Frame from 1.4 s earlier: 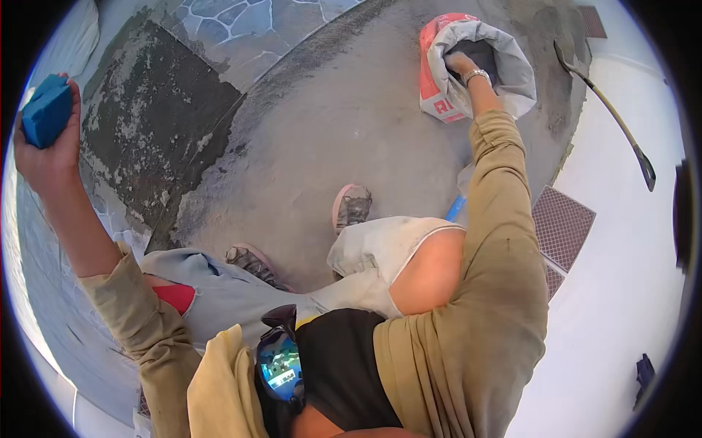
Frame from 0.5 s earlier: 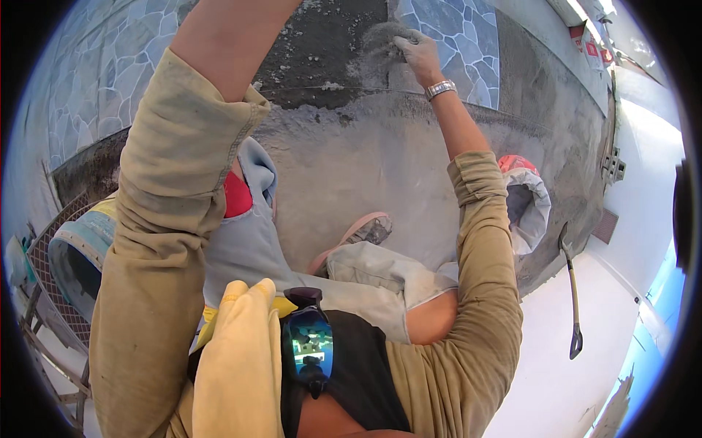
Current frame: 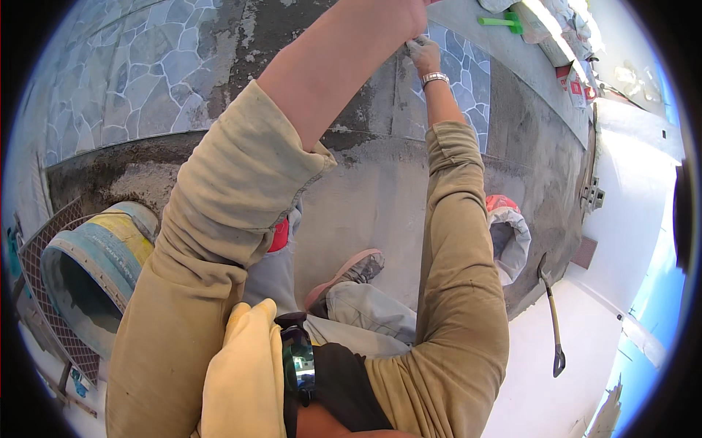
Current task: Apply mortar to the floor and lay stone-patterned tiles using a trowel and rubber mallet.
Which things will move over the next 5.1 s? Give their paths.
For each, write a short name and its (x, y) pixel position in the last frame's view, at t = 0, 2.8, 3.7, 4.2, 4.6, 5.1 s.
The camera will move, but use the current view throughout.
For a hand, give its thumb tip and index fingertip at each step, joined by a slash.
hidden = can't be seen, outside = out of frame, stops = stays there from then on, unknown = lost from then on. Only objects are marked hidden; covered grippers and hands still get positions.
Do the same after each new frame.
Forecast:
right hand: (402, 43)/(401, 36) (363, 91)/(361, 87) (344, 62)/(339, 57) (430, 78)/(427, 78) (503, 212)/(493, 219) (493, 205)/(485, 209)

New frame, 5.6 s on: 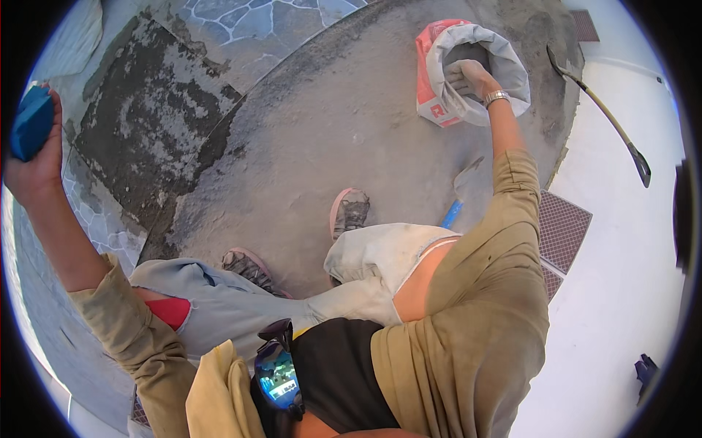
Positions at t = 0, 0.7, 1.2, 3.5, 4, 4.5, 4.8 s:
right hand: (465, 74)/(465, 81) (496, 60)/(495, 63) (224, 128)/(224, 129) (509, 67)/(513, 71) (479, 78)/(475, 82) (318, 85)/(321, 88) (231, 79)/(233, 81)

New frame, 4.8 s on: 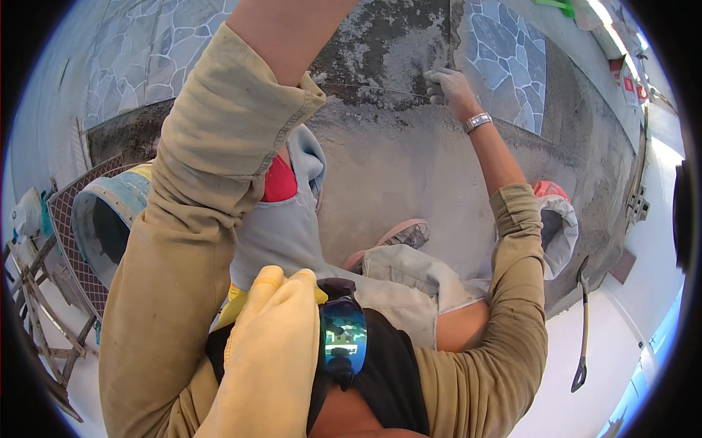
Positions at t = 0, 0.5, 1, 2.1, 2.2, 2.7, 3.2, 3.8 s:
right hand: (431, 71)/(426, 71) (345, 100)/(340, 103) (301, 75)/(295, 68) (530, 209)/(527, 211) (523, 207)/(519, 208) (518, 167)/(513, 169) (409, 39)/(403, 40) (471, 7)/(466, 5)

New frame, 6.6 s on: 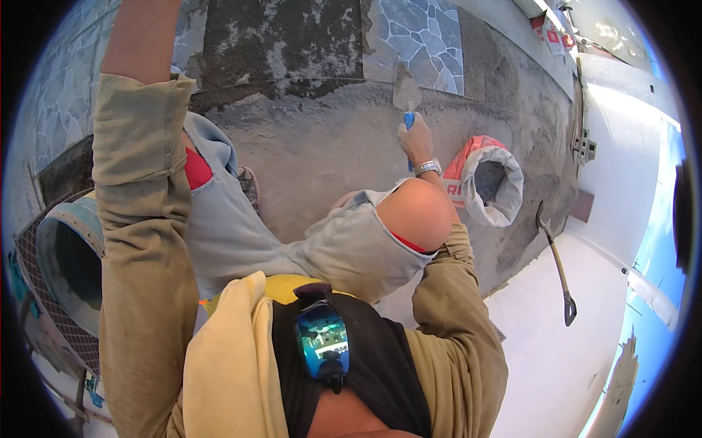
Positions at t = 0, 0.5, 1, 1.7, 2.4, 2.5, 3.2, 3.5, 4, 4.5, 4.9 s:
blue-handled trowel: (408, 107) (396, 102) (377, 64) outside outside outside outside outside outside outside outside
right hand: (406, 124)/(414, 120) (390, 120)/(397, 113) (370, 76)/(376, 78) (366, 7)/(373, 10) outside/(423, 1) outside/(406, 4) outside outside outside outside outside

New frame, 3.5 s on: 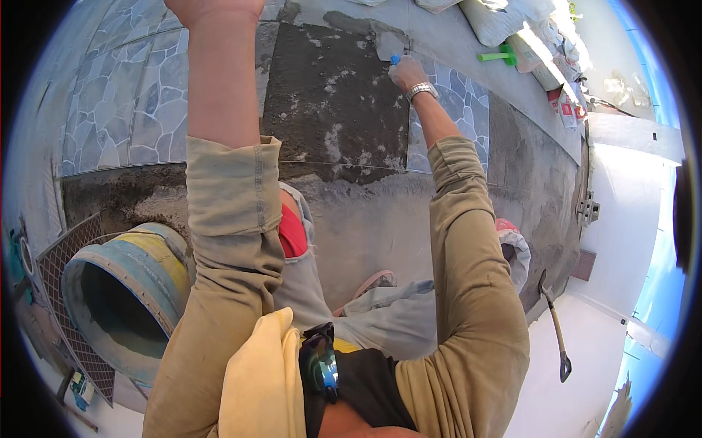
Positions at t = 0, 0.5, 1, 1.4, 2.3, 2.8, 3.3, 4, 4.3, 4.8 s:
blue-handled trowel: (393, 57) (404, 55) (369, 26) (362, 16) (281, 80) (290, 36) (277, 36) (385, 66) (290, 161) (277, 172)
right hand: (404, 69)/(407, 68) (402, 64)/(408, 61) (370, 36)/(374, 31) (366, 25)/(368, 22) (286, 83)/(292, 93) (273, 39)/(271, 49) (275, 36)/(270, 46) (383, 67)/(376, 74) (297, 173)/(308, 174) (284, 180)/(295, 180)

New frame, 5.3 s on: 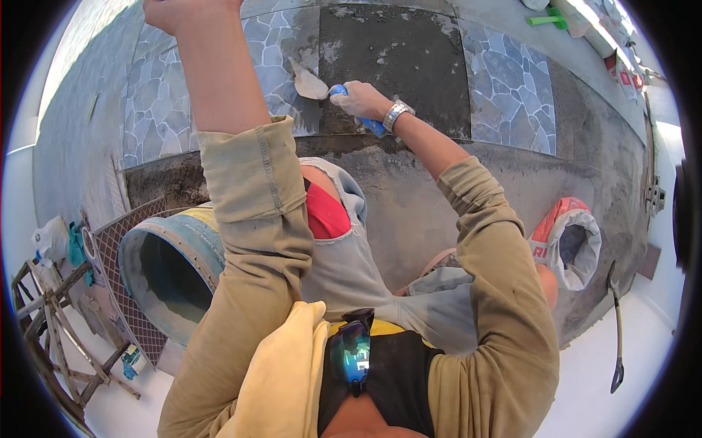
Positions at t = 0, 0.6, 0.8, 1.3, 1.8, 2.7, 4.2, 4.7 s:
blue sponge: hidden outside outside outside outside outside hidden (137, 264)
blue-handled trowel: (330, 92) (355, 32) (393, 31) (349, 31) (343, 43) (355, 17) (519, 239) (510, 88)
left hand: outside outside outside outside outside outside (172, 219)/(168, 208) (118, 255)/(128, 241)
right hand: (333, 102)/(344, 104) (352, 34)/(354, 45) (386, 29)/(385, 38) (343, 34)/(344, 45) (339, 44)/(342, 57) (342, 22)/(345, 35) (514, 250)/(516, 249) (515, 96)/(517, 89)

